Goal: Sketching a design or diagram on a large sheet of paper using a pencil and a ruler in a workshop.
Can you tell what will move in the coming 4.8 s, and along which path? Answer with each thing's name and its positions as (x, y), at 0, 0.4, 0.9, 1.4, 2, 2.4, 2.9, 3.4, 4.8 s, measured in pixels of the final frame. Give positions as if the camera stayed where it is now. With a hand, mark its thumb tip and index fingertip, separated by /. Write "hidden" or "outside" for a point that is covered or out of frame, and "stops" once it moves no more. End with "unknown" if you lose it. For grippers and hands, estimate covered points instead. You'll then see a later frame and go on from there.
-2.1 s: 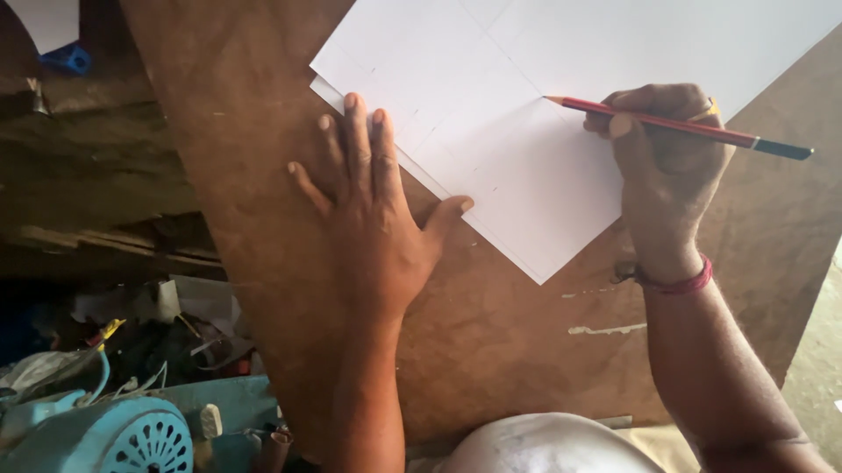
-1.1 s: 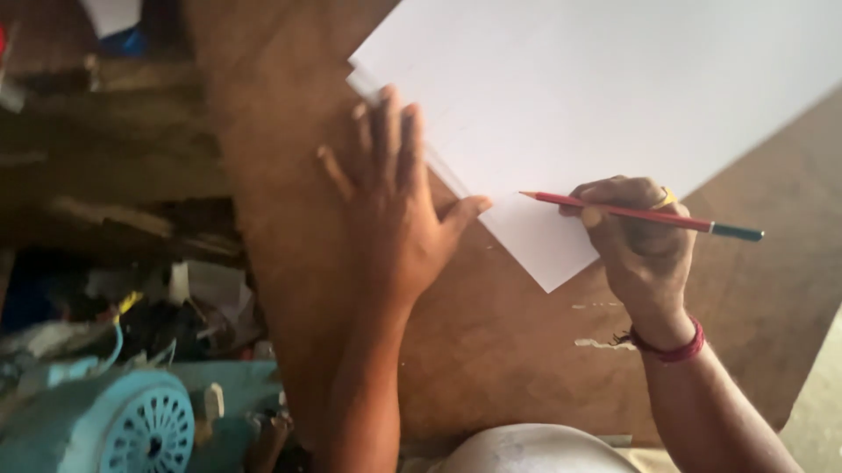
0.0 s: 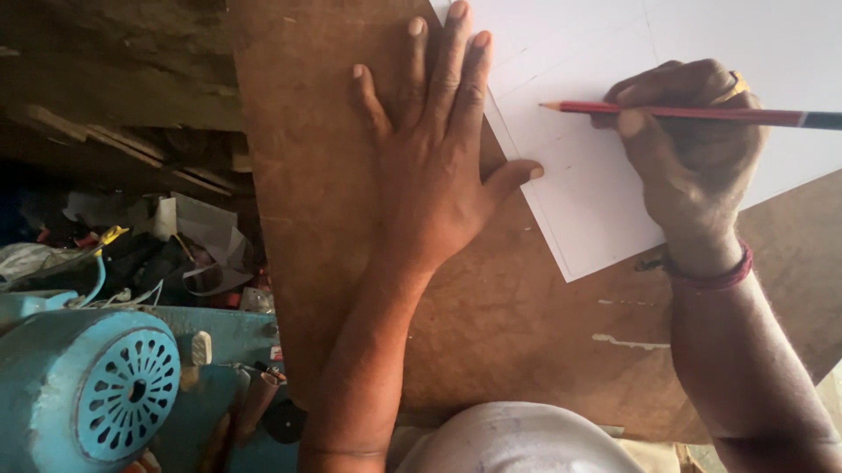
red pencil with black end: (697, 113) (703, 112) (704, 107) (703, 90) (711, 88) (728, 80) (758, 79) (781, 90) (807, 142)
right hand: (626, 109)/(639, 103) (627, 107)/(638, 105) (621, 103)/(630, 92) (630, 76)/(647, 66) (637, 71)/(654, 60) (656, 59)/(679, 49) (687, 53)/(705, 56) (713, 61)/(733, 64) (738, 107)/(756, 108)

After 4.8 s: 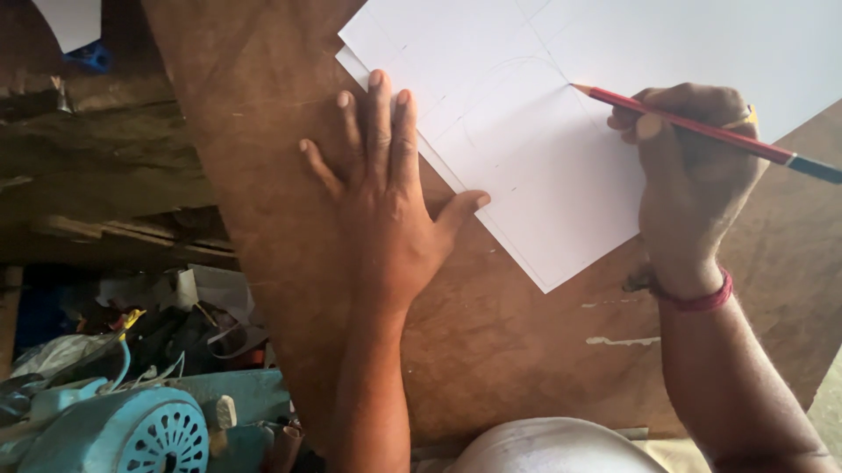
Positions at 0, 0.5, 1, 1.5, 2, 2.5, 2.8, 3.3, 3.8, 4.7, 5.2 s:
red pencil with black end: (713, 133) (717, 147) (724, 170) (712, 194) (684, 209) (646, 210) (631, 195) (647, 129) (686, 18) (586, 54) (662, 80)
right hand: (645, 110)/(662, 108) (653, 125)/(671, 119) (662, 145)/(679, 141) (653, 171)/(665, 165) (625, 195)/(636, 189) (588, 200)/(593, 193) (574, 185)/(580, 182) (584, 119)/(597, 114) (630, 11)/(628, 5) (525, 56)/(540, 35) (611, 76)/(615, 71)

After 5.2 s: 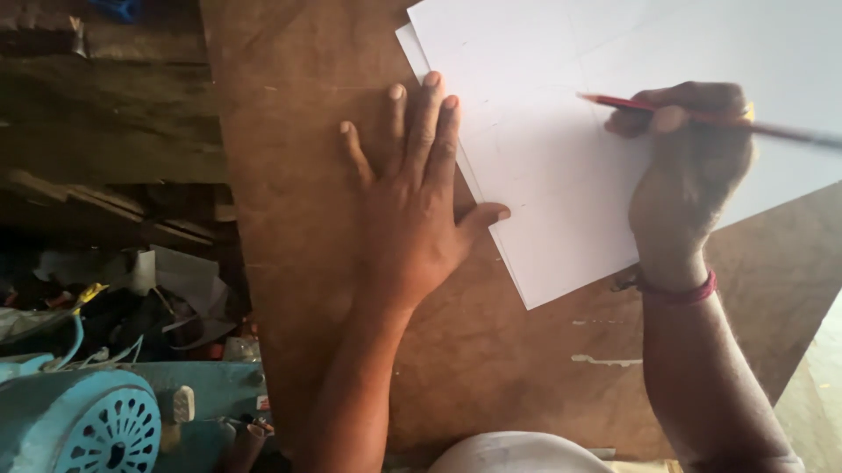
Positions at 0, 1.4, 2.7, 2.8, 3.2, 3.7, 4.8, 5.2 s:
red pencil with black end: (714, 120) (630, 97) (639, 99) (639, 100) (629, 84) (632, 66) (641, 66) (660, 59)
left hand: (509, 213)/(448, 95) (509, 218)/(455, 107) stops
right hand: (667, 108)/(667, 104) (567, 88)/(578, 76) (574, 92)/(586, 79) (572, 91)/(584, 80) (568, 78)/(579, 65) (568, 57)/(583, 42) (577, 55)/(590, 42) (596, 45)/(610, 37)

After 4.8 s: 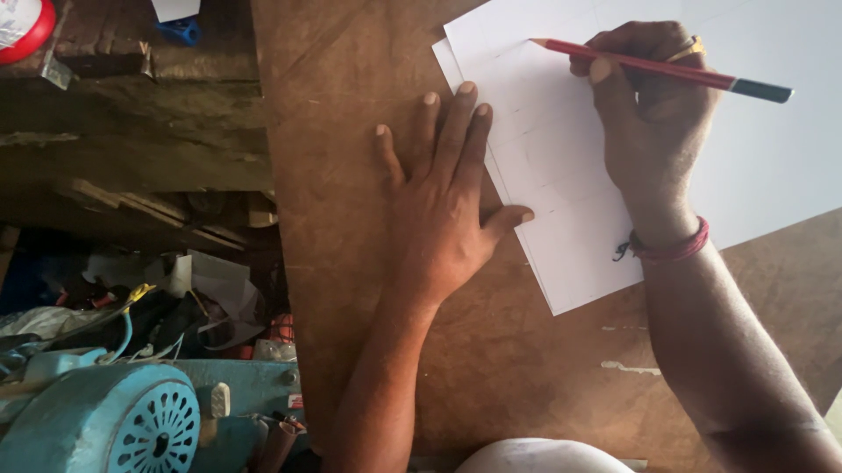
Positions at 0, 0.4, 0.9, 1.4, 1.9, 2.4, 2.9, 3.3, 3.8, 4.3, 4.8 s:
red pencil with black end: (660, 68) (679, 61) (680, 65) (691, 67) (707, 91) (710, 121) (707, 150) (698, 166) (689, 184) (686, 203) (683, 221)
right hand: (597, 59)/(610, 46) (616, 49)/(629, 41) (616, 53)/(634, 41) (626, 52)/(644, 47) (644, 74)/(657, 65) (653, 104)/(666, 94) (650, 132)/(660, 122) (641, 152)/(648, 149) (633, 169)/(638, 165) (629, 186)/(631, 185) (625, 204)/(628, 204)

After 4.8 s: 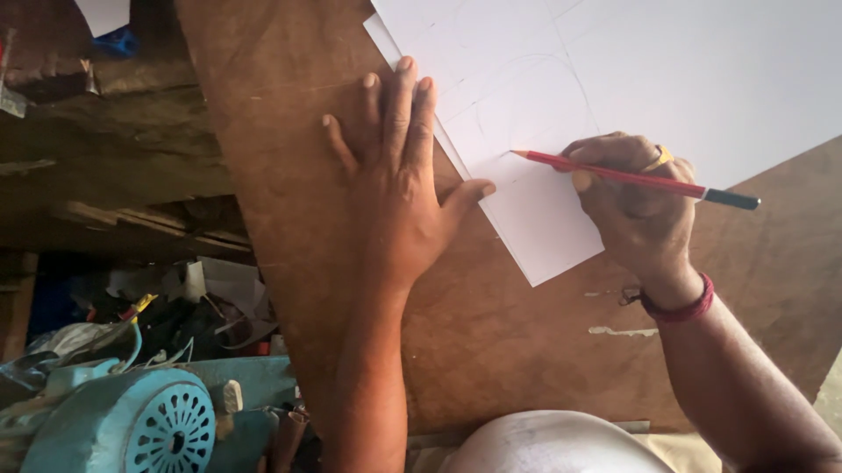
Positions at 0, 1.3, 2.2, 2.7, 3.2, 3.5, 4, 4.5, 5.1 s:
red pencil with black end: (634, 177) (733, 188) (715, 148) (611, 56) (592, 71) (596, 72) (591, 73) (590, 77) (580, 83)
large white sheet with pencil sketch: (618, 63) (646, 56) (602, 80) (582, 86) stops
left hand: (499, 187)/(422, 81) (488, 182)/(434, 87) (476, 169)/(408, 60) stops
right hand: (577, 167)/(579, 167) (676, 169)/(685, 163) (693, 148)/(695, 145) (548, 50)/(563, 34) (529, 64)/(542, 49) (532, 64)/(544, 52) (525, 64)/(537, 51) (525, 72)/(535, 53) (515, 78)/(524, 62)

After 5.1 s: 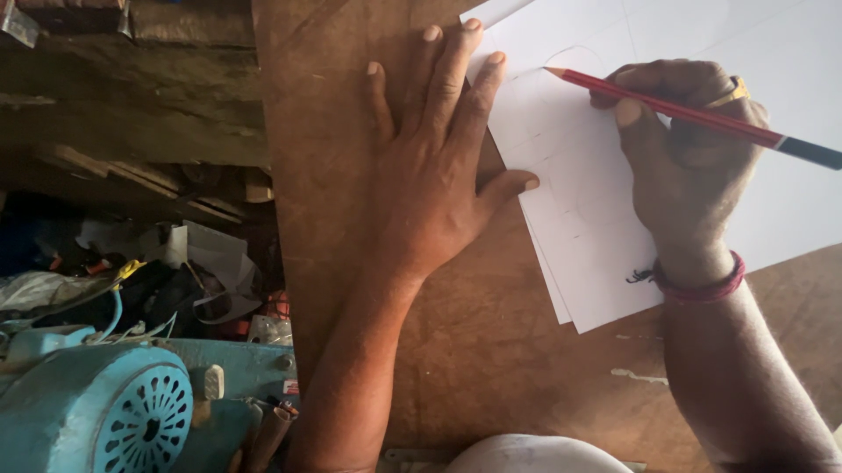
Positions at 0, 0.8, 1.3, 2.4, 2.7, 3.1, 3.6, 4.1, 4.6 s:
red pencil with black end: (695, 114) (697, 141) (715, 150) (727, 143) (724, 152) (711, 158) (696, 154) (689, 134) (694, 113)
right hand: (618, 96)/(631, 79) (621, 121)/(628, 111) (641, 132)/(647, 120) (660, 121)/(673, 110) (656, 129)/(665, 118) (644, 137)/(650, 127) (630, 135)/(633, 122) (619, 117)/(625, 106) (622, 94)/(633, 82)

